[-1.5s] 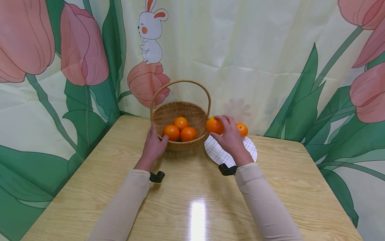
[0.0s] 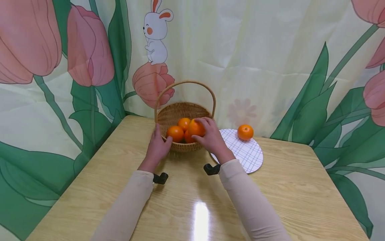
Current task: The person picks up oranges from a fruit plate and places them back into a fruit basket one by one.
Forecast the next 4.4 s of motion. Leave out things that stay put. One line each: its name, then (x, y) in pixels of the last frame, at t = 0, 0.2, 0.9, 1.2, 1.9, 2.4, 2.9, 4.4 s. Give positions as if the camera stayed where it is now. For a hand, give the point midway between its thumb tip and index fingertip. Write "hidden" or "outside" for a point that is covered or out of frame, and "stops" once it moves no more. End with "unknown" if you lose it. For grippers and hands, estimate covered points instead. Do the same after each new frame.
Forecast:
right hand: (195, 128) (192, 130) (190, 131) (193, 131) (201, 130) (215, 126) (226, 125) (241, 126)

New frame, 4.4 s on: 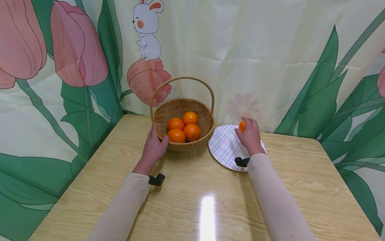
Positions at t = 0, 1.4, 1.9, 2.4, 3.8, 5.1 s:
orange: (245, 127) (244, 128) (242, 127) (239, 127) (227, 125) (204, 124)
right hand: (242, 123) (246, 127) (243, 126) (240, 125) (227, 124) (205, 122)

